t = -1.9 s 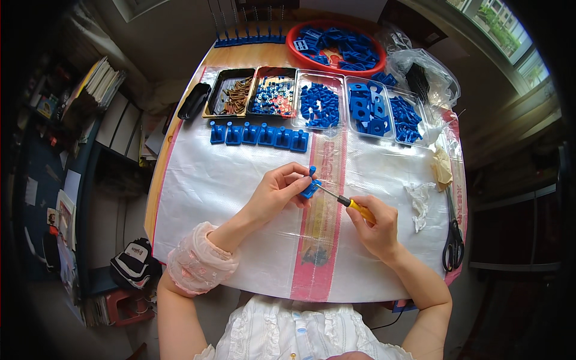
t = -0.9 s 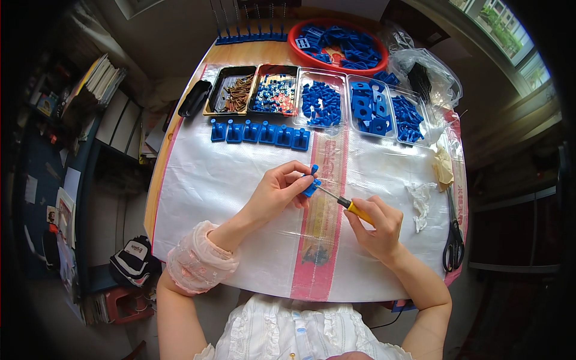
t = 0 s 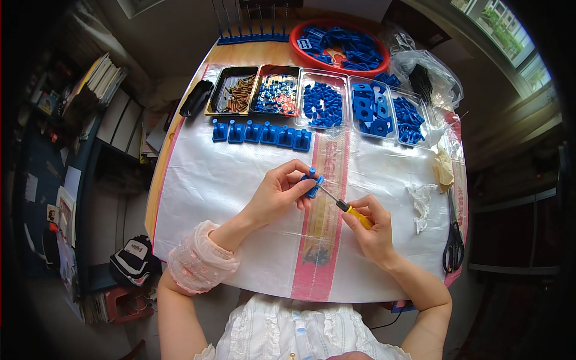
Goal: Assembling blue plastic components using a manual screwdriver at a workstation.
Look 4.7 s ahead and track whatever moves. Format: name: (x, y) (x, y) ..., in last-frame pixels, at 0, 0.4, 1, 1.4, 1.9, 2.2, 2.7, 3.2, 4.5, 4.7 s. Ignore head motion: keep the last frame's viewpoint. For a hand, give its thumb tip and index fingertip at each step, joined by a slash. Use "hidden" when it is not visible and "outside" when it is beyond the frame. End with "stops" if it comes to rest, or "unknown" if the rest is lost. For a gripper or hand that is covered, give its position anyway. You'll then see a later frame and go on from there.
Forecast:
left hand: (313, 183)/(315, 179) (314, 182)/(315, 182) (316, 186)/(317, 184) (315, 186)/(318, 184) (315, 185)/(317, 184) (314, 185)/(316, 183) (315, 183)/(316, 182) (317, 188)/(315, 181) (305, 172)/(317, 177) (306, 174)/(319, 177)

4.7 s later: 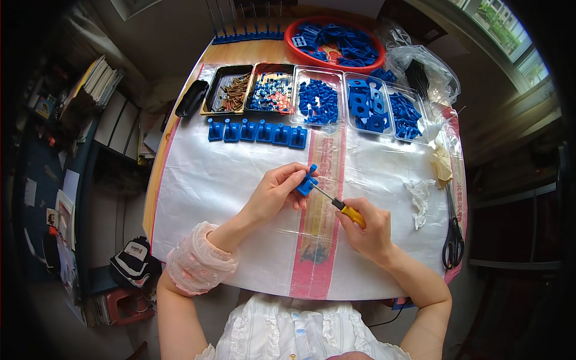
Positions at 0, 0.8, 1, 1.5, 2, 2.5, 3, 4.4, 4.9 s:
yellow-handled screwdriver: (343, 207) (345, 207) (346, 205) (346, 205) (350, 200) (349, 197) (348, 199) (348, 200) (347, 195)
left hand: (303, 171)/(316, 174) (308, 181)/(316, 176) (308, 182)/(316, 176) (309, 183)/(317, 177) (312, 189)/(315, 171) (309, 186)/(302, 170) (306, 187)/(301, 175) (307, 189)/(300, 179) (308, 186)/(309, 166)
right hand: (340, 212)/(346, 204) (343, 211)/(349, 204) (342, 210)/(350, 202) (342, 210)/(347, 202) (352, 202)/(353, 198) (352, 201)/(354, 199) (348, 204)/(352, 199) (345, 206)/(354, 198) (345, 201)/(353, 194)

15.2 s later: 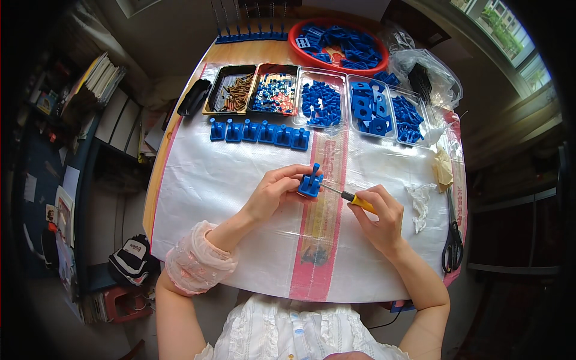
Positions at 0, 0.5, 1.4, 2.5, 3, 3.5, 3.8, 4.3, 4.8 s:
left hand: (303, 179)/(317, 172) (301, 177)/(318, 172) (300, 176)/(315, 170) (301, 172)/(304, 166) (303, 175)/(306, 171) (299, 172)/(302, 169) stops

